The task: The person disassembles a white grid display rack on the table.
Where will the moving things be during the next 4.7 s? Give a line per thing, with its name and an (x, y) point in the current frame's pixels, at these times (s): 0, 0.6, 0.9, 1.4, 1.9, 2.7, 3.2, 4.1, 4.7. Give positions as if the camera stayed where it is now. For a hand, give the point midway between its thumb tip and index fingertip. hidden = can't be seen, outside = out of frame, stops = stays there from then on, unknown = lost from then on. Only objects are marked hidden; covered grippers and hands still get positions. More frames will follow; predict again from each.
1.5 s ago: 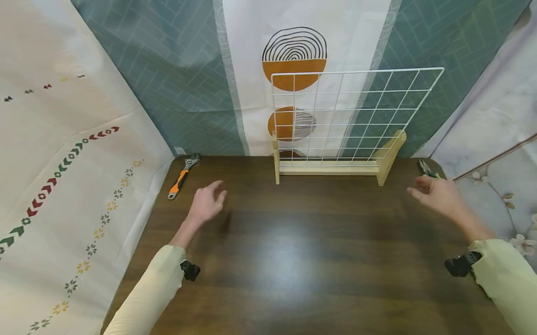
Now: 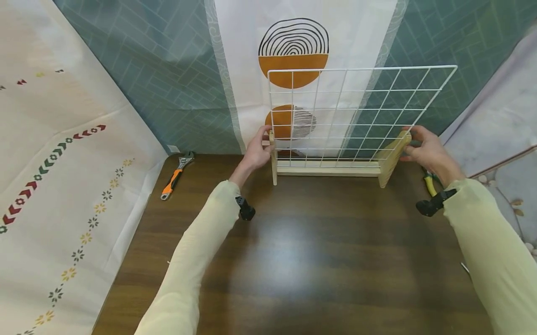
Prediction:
white wire grid panel: (348, 116) (348, 118) (347, 119) (344, 123) (339, 130) (333, 136) (328, 139) (322, 146) (318, 148)
wooden rack base: (329, 168) (329, 170) (328, 171) (326, 175) (324, 180) (320, 186) (318, 189) (313, 195) (311, 198)
left hand: (270, 136) (270, 139) (269, 141) (266, 146) (262, 153) (257, 162) (253, 165) (245, 174) (241, 178)
right hand: (401, 138) (401, 139) (399, 140) (399, 143) (397, 146) (394, 152) (391, 154) (386, 159) (382, 160)

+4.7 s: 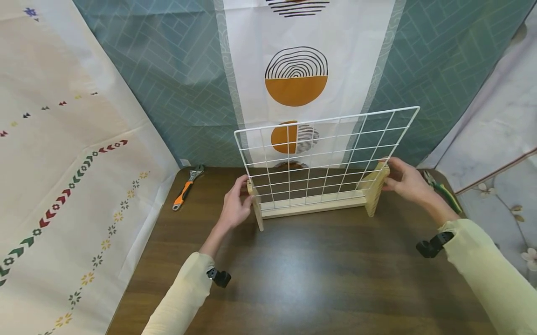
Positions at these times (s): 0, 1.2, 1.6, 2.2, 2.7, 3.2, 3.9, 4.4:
white wire grid panel: (320, 159) (309, 167) (304, 169) (300, 170) (296, 172) (293, 174) (288, 176) (285, 177)
wooden rack base: (314, 206) (305, 212) (302, 214) (298, 216) (296, 218) (294, 218) (289, 220) (287, 221)
left hand: (248, 187) (238, 195) (234, 197) (230, 200) (227, 202) (224, 204) (219, 208) (217, 211)
right hand: (380, 170) (372, 176) (368, 178) (364, 179) (361, 179) (358, 180) (353, 180) (352, 180)

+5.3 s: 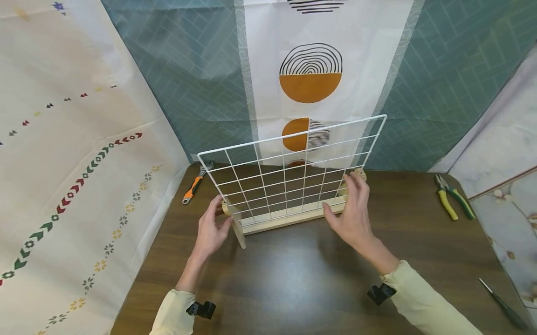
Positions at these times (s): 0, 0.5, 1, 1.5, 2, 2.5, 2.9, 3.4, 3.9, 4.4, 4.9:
white wire grid panel: (294, 174) (293, 174) (293, 174) (294, 174) (293, 173) (293, 173) (293, 169) (294, 160) (296, 151) (297, 141) (297, 133)
right hand: (333, 190) (296, 194) (296, 191) (292, 190) (291, 188) (291, 188) (291, 183) (292, 176) (293, 169) (293, 161) (294, 156)

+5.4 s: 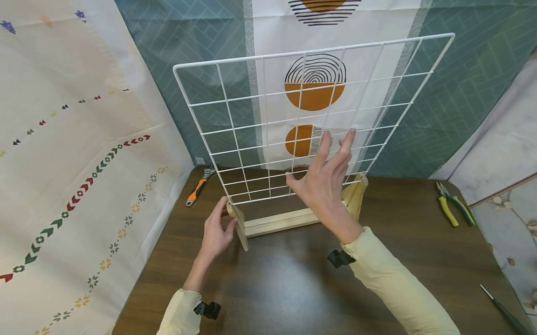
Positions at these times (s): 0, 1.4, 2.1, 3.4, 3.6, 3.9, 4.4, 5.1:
white wire grid panel: (305, 128) (351, 132) (376, 142) (380, 164) (379, 166) (379, 168) stops
wooden rack base: (296, 219) (296, 219) (296, 218) (291, 214) (290, 213) (287, 212) (284, 212) (281, 212)
left hand: (230, 210) (231, 210) (230, 211) (226, 214) (225, 215) (224, 216) (223, 218) (222, 221)
right hand: (301, 152) (341, 159) (359, 171) (364, 186) (364, 188) (365, 190) stops

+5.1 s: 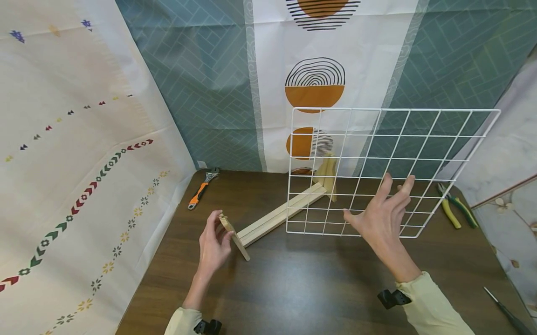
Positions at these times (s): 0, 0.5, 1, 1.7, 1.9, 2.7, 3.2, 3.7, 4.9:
wooden rack base: (283, 214) (281, 214) (279, 214) (277, 214) (277, 214) (274, 214) (272, 214) (271, 214) (267, 215)
left hand: (224, 223) (223, 226) (222, 229) (222, 231) (222, 231) (221, 233) (220, 235) (220, 237) (219, 241)

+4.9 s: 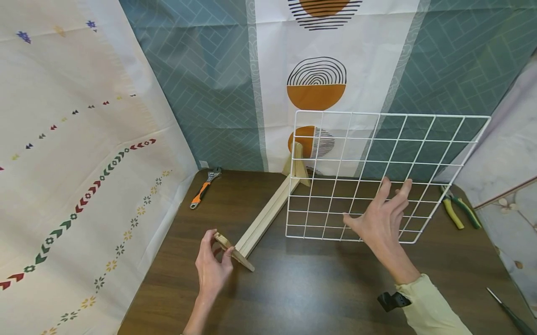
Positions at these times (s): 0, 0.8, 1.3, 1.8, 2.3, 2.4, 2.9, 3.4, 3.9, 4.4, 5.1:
white wire grid panel: (375, 177) (376, 177) (376, 178) (376, 179) (375, 178) (375, 178) (374, 179) (374, 180) (374, 181) (372, 184) (366, 191)
left hand: (222, 240) (221, 243) (221, 245) (221, 246) (221, 246) (221, 247) (221, 247) (222, 247) (225, 247) (228, 247) (235, 246)
right hand: (363, 197) (363, 198) (364, 199) (363, 199) (363, 200) (363, 199) (362, 200) (363, 201) (363, 202) (361, 204) (358, 208)

